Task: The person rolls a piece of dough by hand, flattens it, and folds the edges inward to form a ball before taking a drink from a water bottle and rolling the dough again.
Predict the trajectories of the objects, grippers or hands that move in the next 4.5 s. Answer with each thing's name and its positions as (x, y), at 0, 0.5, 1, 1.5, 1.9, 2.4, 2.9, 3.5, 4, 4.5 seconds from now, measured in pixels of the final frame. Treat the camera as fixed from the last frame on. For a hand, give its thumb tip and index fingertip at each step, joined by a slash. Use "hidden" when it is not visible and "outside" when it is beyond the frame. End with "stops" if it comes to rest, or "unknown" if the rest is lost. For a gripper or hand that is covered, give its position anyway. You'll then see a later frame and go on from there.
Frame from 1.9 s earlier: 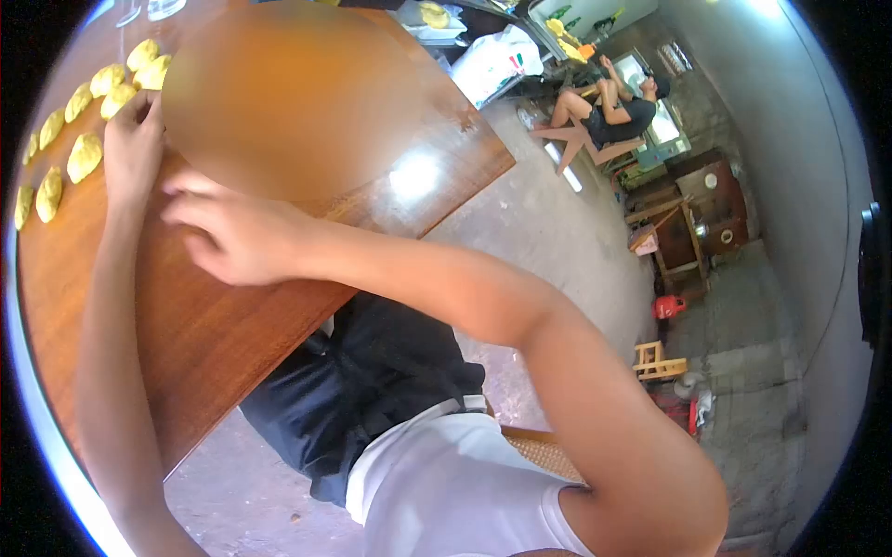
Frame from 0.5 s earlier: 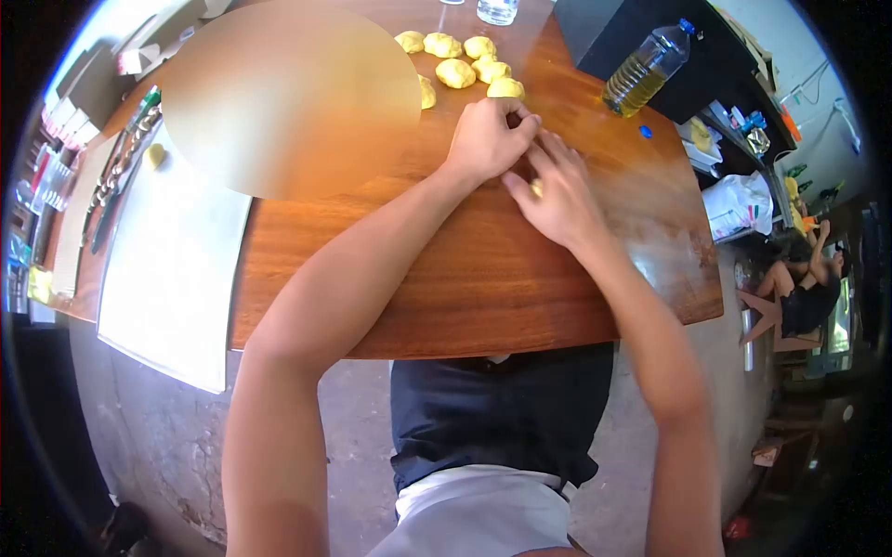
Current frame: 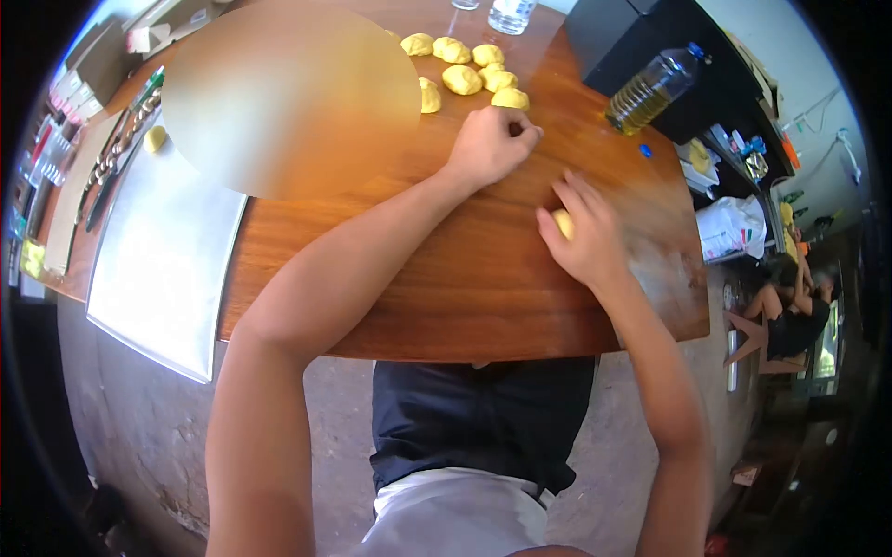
yellow dough piece: (562, 223) (559, 222) (564, 264) (541, 255) (509, 200) hidden hidden hidden (521, 198) (569, 222)
left hand: (540, 133)/(525, 138) (539, 138)/(524, 140) (540, 128)/(524, 133) (538, 132)/(525, 136) (536, 128)/(523, 137) (544, 134)/(529, 136) (541, 135)/(528, 136) (535, 122)/(515, 125) (538, 131)/(520, 131) (566, 176)/(558, 175)
right hand: (544, 215)/(557, 184) (541, 224)/(543, 186) (555, 283)/(557, 250) (531, 272)/(523, 248) (490, 201)/(494, 172) (481, 190)/(497, 159) (499, 172)/(512, 143) (472, 213)/(485, 174) (497, 189)/(520, 160) (553, 225)/(558, 205)

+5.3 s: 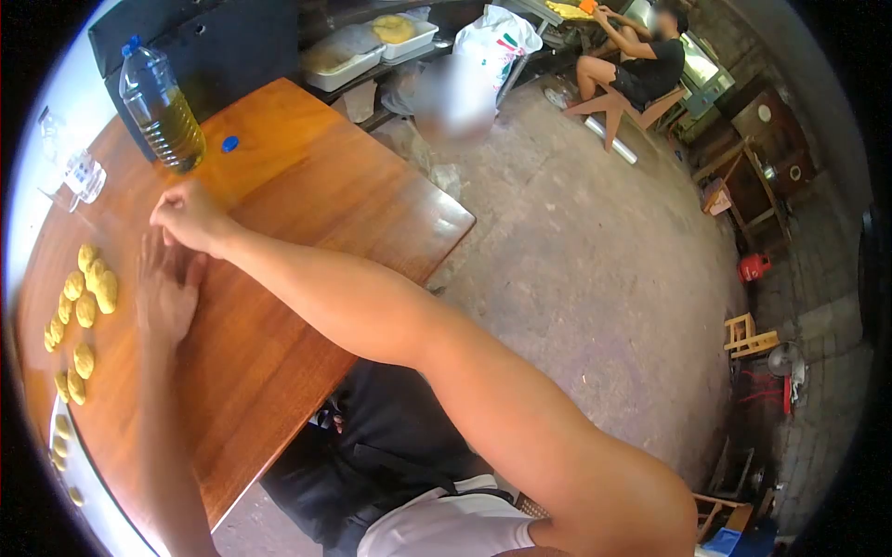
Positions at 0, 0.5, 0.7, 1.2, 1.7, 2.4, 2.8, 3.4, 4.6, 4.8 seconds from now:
yellow dough piece: (166, 342) (164, 330) hidden hidden hidden hidden (166, 370) (167, 367) (183, 334) hidden
left hand: (189, 264)/(173, 231) (180, 305)/(156, 271) (191, 271)/(170, 237) (146, 315)/(137, 284) (150, 348)/(136, 316) (181, 292)/(160, 263) (175, 370)/(161, 341) (172, 361)/(158, 342) (190, 334)/(174, 315) (240, 319)/(223, 287)
right hand: (153, 215)/(155, 226) (164, 213)/(165, 228) (167, 206)/(167, 221) (162, 217)/(168, 232) (157, 236)/(161, 245) (166, 219)/(169, 226) (163, 228)/(168, 234) (164, 228)/(170, 235) (168, 238)/(176, 244) (168, 240)/(179, 242)

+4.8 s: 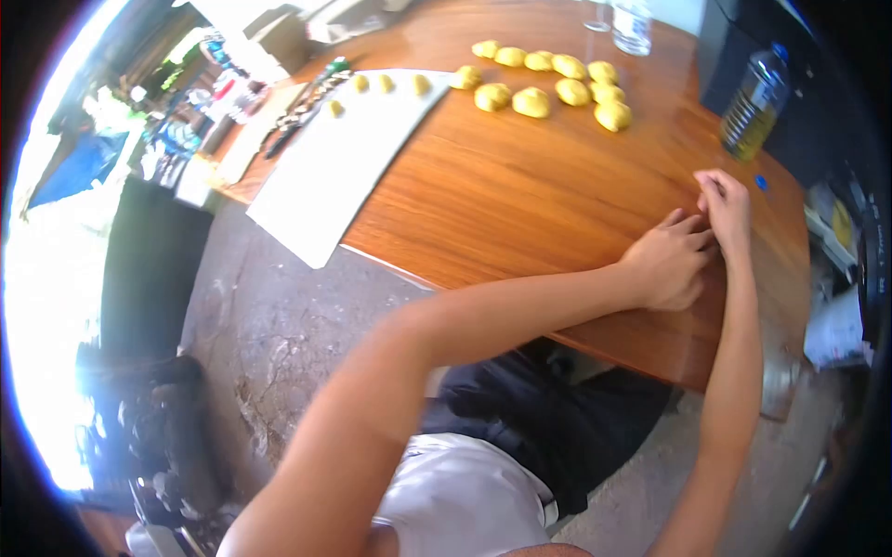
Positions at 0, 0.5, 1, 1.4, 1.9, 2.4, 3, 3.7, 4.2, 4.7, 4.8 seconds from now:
yellow dough piece: hidden hidden hidden (599, 275) (635, 249) (667, 224) (638, 239) (648, 189) (625, 178) stops
left hand: (698, 282)/(707, 253) (698, 275)/(715, 234) (692, 222)/(692, 185) (592, 303)/(613, 258) (720, 216)/(720, 193) (681, 240)/(684, 184) (568, 97)/(577, 90) (577, 122)/(583, 125) (568, 113)/(573, 118) stops
right hand: (699, 174)/(698, 183) (706, 171)/(700, 175) (712, 170)/(706, 172) (706, 173)/(700, 174) (732, 165)/(725, 165) (740, 170)/(732, 170) (653, 237)/(658, 223) (653, 207)/(661, 198) (661, 92)/(666, 91) (723, 79)/(724, 74) (662, 159)/(671, 162)

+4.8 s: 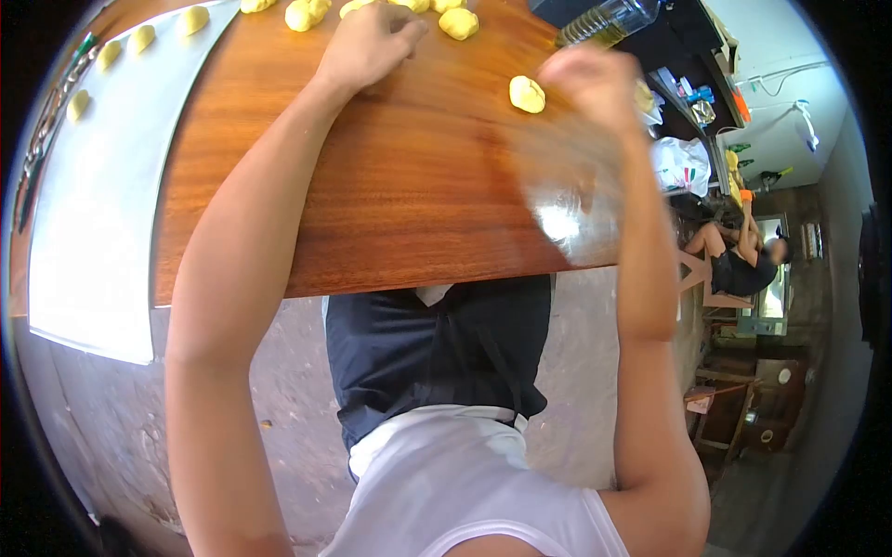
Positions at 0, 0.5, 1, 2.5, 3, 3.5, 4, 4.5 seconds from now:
left hand: (418, 23)/(407, 32) (416, 27)/(406, 45) (415, 27)/(406, 34) (429, 34)/(415, 48) (429, 46)/(412, 53) (461, 67)/(453, 67) (475, 78)/(471, 70) (491, 108)/(518, 92)
right hand: (540, 71)/(542, 72) (584, 87)/(576, 81) (661, 36)/(658, 24) (537, 106)/(534, 101) (543, 105)/(535, 93) (538, 110)/(536, 106) (540, 126)/(531, 111) (539, 129)/(529, 109)

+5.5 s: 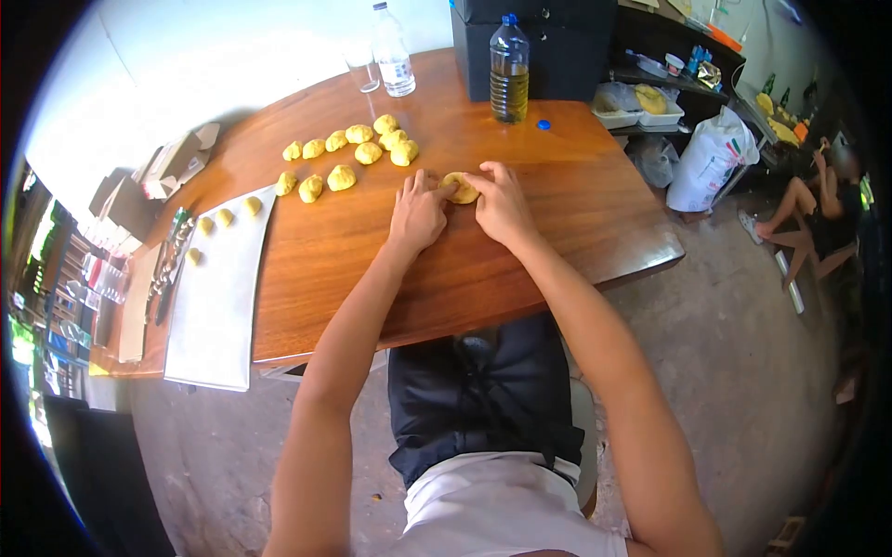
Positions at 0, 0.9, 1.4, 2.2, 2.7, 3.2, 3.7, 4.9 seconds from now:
yellow dough piece: (460, 187) (461, 186) (464, 187) (468, 185) (465, 186) (461, 189) (466, 188) (438, 213)
left hand: (439, 201)/(454, 182) (431, 213)/(456, 186) (429, 208)/(452, 187) (444, 207)/(470, 187) (446, 189)/(462, 168) (442, 197)/(459, 180) (450, 166)/(457, 152) (428, 214)/(430, 199)
right hand: (484, 195)/(464, 175) (478, 198)/(463, 183) (486, 198)/(466, 187) (492, 198)/(480, 180) (488, 201)/(473, 187) (491, 199)/(470, 184) (494, 191)/(489, 183) (471, 218)/(447, 202)

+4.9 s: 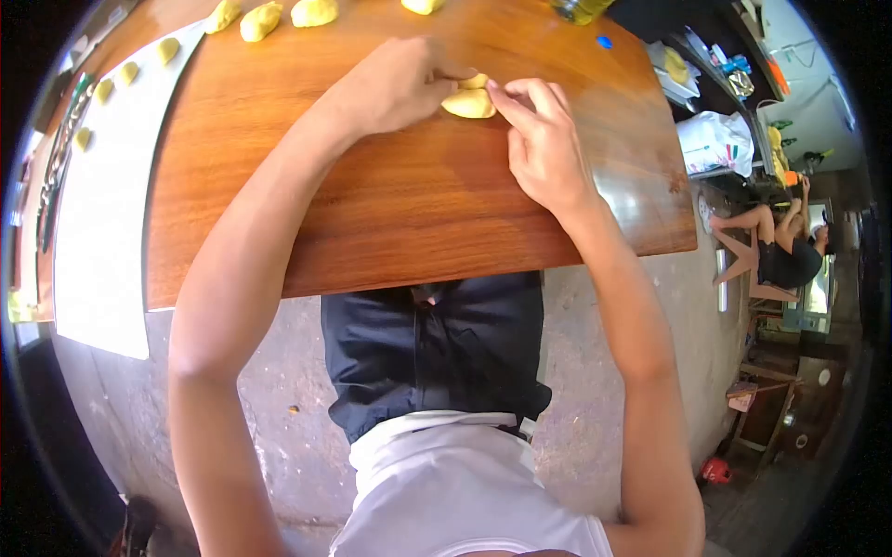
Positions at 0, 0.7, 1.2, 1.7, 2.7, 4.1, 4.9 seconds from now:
left hand: (451, 93)/(456, 72) (408, 103)/(456, 91) (416, 100)/(472, 88) (412, 105)/(470, 94) (412, 108)/(463, 98) (444, 122)/(457, 103) (445, 108)/(447, 92)
right hand: (515, 121)/(488, 86) (510, 120)/(484, 96) (514, 118)/(484, 91) (521, 118)/(496, 95) (511, 123)/(480, 96) (508, 118)/(471, 94) (515, 146)/(497, 114)

